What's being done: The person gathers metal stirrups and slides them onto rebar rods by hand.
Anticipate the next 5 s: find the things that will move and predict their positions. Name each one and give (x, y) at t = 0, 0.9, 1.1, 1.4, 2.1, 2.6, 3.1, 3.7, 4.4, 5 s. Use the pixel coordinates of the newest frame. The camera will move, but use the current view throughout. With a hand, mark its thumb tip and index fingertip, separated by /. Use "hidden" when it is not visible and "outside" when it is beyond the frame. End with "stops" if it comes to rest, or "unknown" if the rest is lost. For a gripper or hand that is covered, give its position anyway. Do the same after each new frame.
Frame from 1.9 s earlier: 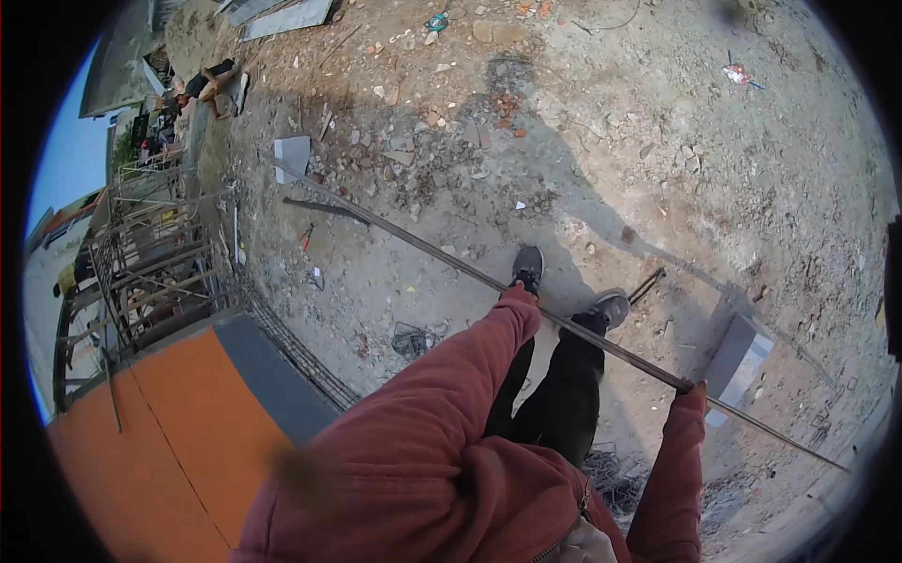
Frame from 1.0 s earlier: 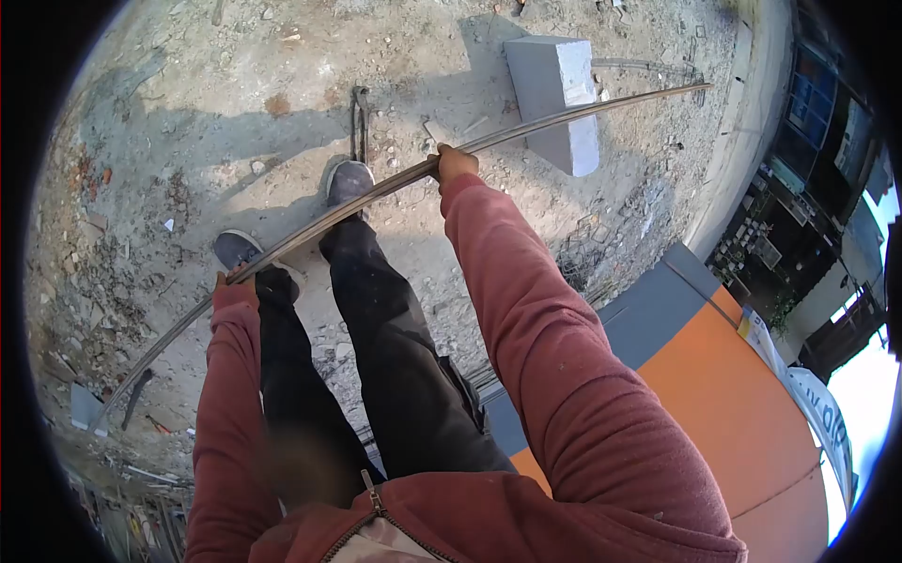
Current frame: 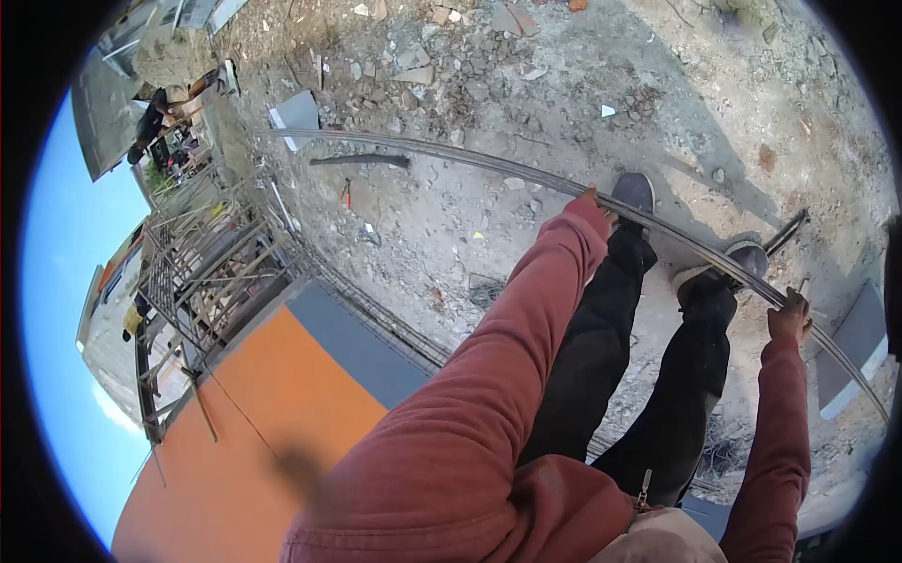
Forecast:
bundle of long rebar rods: (613, 205) (556, 223) (552, 203) (561, 190) (611, 195) (506, 160) (506, 160) (506, 160) (506, 160) (645, 197)
left hand: (586, 186)/(599, 192) (506, 187)/(521, 200) (476, 163)/(490, 173) (478, 150)/(490, 156) (521, 165)/(528, 166) (586, 263)/(585, 256) (497, 350)/(489, 325) (543, 443)/(540, 436) (613, 406)/(612, 392) (776, 284)/(774, 280)
right hand: (775, 311)/(791, 288) (762, 330)/(776, 333) (736, 306)/(752, 309) (720, 276)/(734, 274) (730, 268)/(742, 254) (683, 376)/(703, 358) (683, 447)/(709, 421) (755, 481)/(776, 457) (774, 479)/(780, 470) (815, 312)/(813, 309)

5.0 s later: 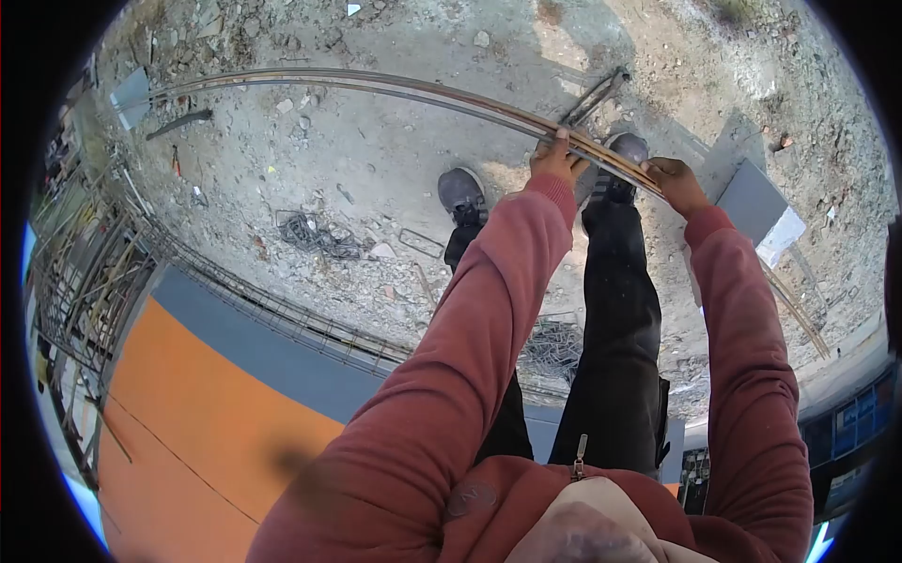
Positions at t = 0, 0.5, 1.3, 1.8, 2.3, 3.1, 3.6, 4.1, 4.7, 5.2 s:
left hand: (560, 131)/(562, 130) (566, 137)/(565, 138) (567, 142)/(563, 139) (575, 137)/(568, 136) (579, 144)/(575, 140) (574, 137)/(567, 131) (575, 140)/(573, 140) (575, 141)/(572, 136) (576, 143)/(574, 145) (571, 146)/(567, 148)
right hand: (644, 167)/(644, 169) (650, 182)/(647, 175) (660, 183)/(656, 179) (666, 194)/(663, 185) (656, 191)/(665, 190) (667, 182)/(670, 178) (671, 182)/(669, 178) (676, 192)/(685, 173) (679, 211)/(687, 189) (687, 223)/(690, 212)

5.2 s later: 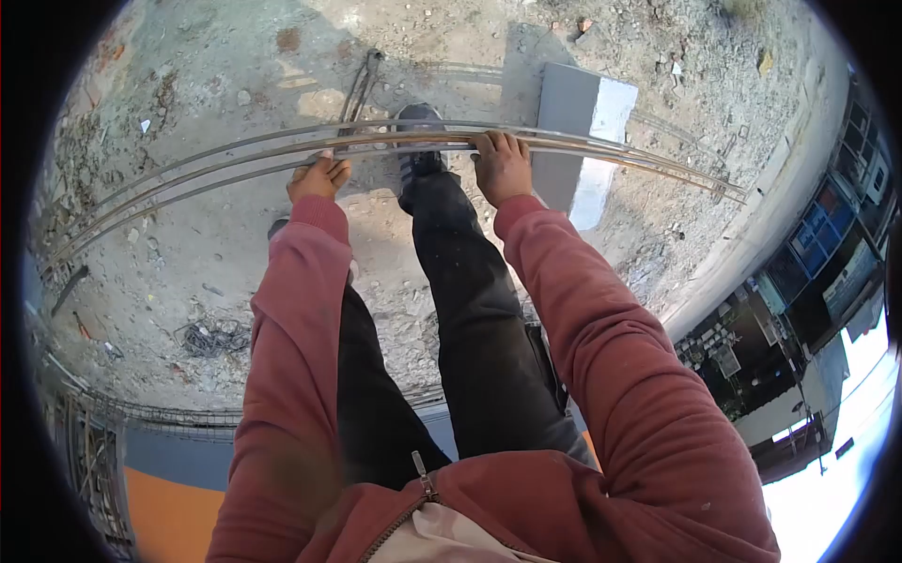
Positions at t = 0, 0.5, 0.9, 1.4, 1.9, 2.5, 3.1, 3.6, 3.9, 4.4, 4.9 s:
bundle of long rebar rods: (225, 159) (231, 160) (232, 163) (235, 163) (226, 164) (109, 208) stops
left hand: (328, 152)/(328, 156) (328, 153)/(323, 157) (327, 169)/(325, 170) (328, 162)/(326, 166) (313, 209)/(311, 197) (252, 426)/(241, 408) (281, 495)/(272, 480) (317, 503)/(312, 492) (316, 500)/(309, 487) (285, 497)/(282, 487) (287, 498)/(285, 493)
right hand: (478, 154)/(477, 142) (490, 151)/(488, 148) (491, 169)/(490, 166) (485, 163)/(484, 160) (494, 188)/(496, 159) (425, 385)/(435, 355) (391, 492)/(397, 456) (382, 535)/(379, 510) (346, 556)/(340, 535) (251, 541)/(245, 523) (225, 455)/(215, 433)

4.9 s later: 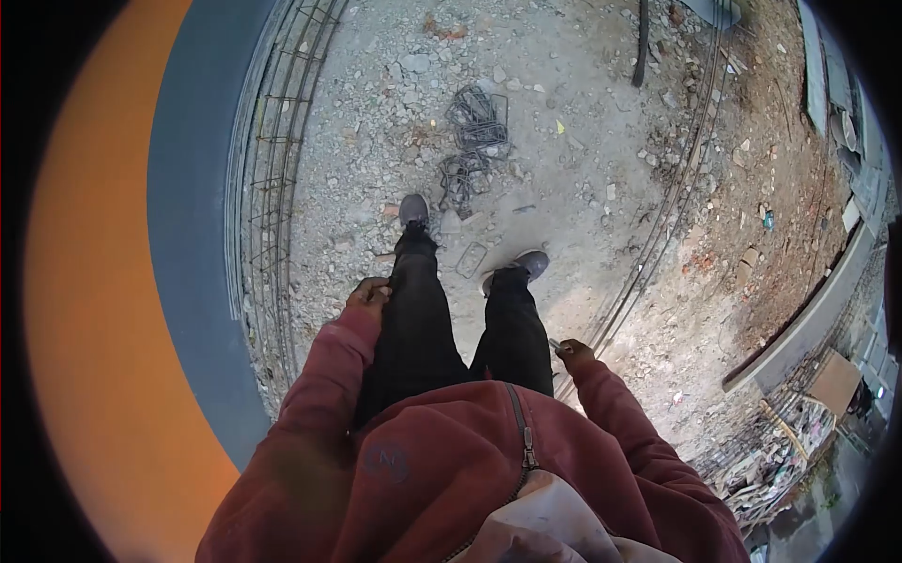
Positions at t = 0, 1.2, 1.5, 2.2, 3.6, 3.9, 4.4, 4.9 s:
bunch of rectangular metal stirrups: (465, 162) (465, 162) (465, 162) (427, 226) (418, 221) stops
left hand: (388, 290)/(390, 283) (441, 245)/(445, 245) (436, 226)/(435, 215) (428, 208)/(432, 210) (410, 198)/(415, 197) (412, 196)/(417, 195) (410, 191)/(412, 189) (405, 191)/(408, 189)
right hand: (554, 350)/(562, 343) (464, 234)/(465, 239) (452, 219)/(452, 223) (458, 194)/(460, 196) (433, 190)/(438, 194) (454, 190)/(452, 190) (431, 174)/(432, 176) (453, 174)/(451, 177)

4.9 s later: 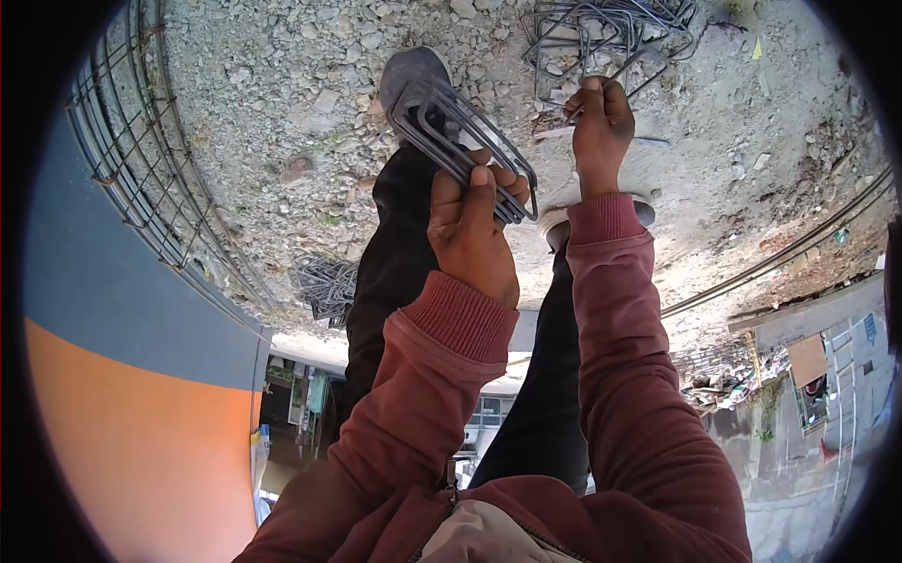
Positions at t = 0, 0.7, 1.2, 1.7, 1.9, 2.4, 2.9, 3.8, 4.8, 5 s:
bunch of rectangular metal stirrups: (462, 152) (468, 152) (469, 158) (495, 164) (523, 163) (506, 165) (523, 170) (480, 158) (525, 187) (537, 190)
single metal stirrup with tie wire: hidden hidden hidden hidden hidden hidden hidden (575, 37) (621, 80) (613, 86)
left hand: (479, 172)/(483, 154) (483, 181)/(487, 164) (494, 189)/(497, 174) (523, 192)/(527, 185) (554, 197)/(537, 185) (516, 188)/(518, 177) (527, 208)/(540, 186) (496, 178)/(486, 168) (587, 228)/(563, 204) (587, 233)/(564, 206)
right hand: (588, 81)/(578, 84) (538, 91)/(550, 90) (525, 80)/(536, 75) (606, 169)/(602, 169) (555, 226)/(554, 197) (565, 92)/(564, 82) (590, 73)/(600, 75) (584, 22)/(581, 29) (623, 202)/(626, 157) (624, 221)/(625, 215)

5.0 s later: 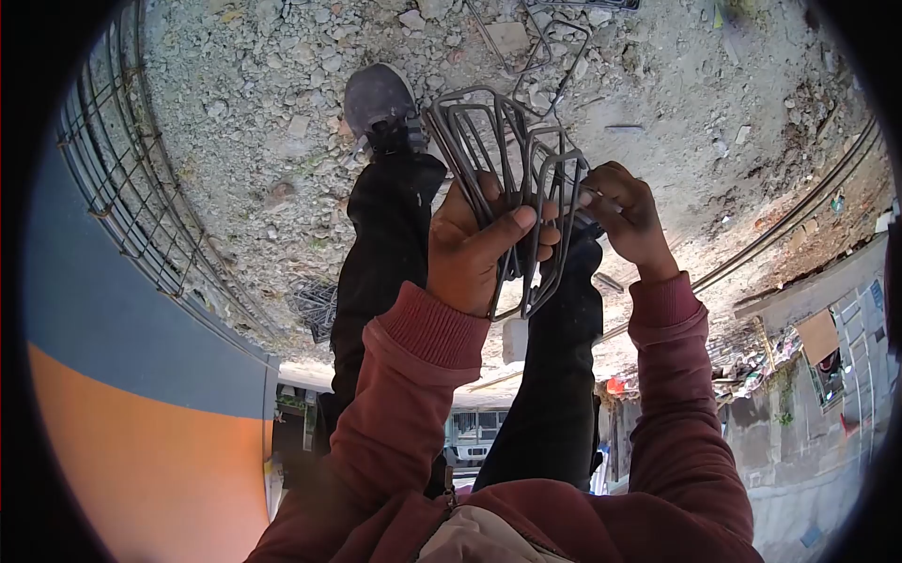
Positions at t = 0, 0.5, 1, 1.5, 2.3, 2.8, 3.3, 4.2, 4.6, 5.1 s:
bunch of rectangular metal stirrups: (507, 190) (471, 191) (499, 183) (461, 151) (403, 126) (399, 114) (399, 104) (581, 212) (629, 400) hidden
single metal stirrup with tie wire: (552, 68) (602, 156) (603, 119) stops
compact stack of metal stirrups: outside outside outside outside outside outside (600, 16) (577, 209) (605, 322) outside
left hand: (530, 216)/(503, 190) (496, 190)/(467, 180) (531, 207)/(533, 189) (479, 192)/(485, 151) (440, 164)/(424, 125) (440, 151)/(417, 108) (440, 139)/(421, 102) (609, 262)/(608, 234) (640, 416)/(649, 386) unknown
right hand: (586, 205)/(587, 198) (675, 214)/(676, 217) (591, 217)/(560, 177) (535, 48)/(554, 41) (471, 84)/(489, 85) outside outside (612, 266)/(596, 262) (654, 438)/(671, 407) unknown

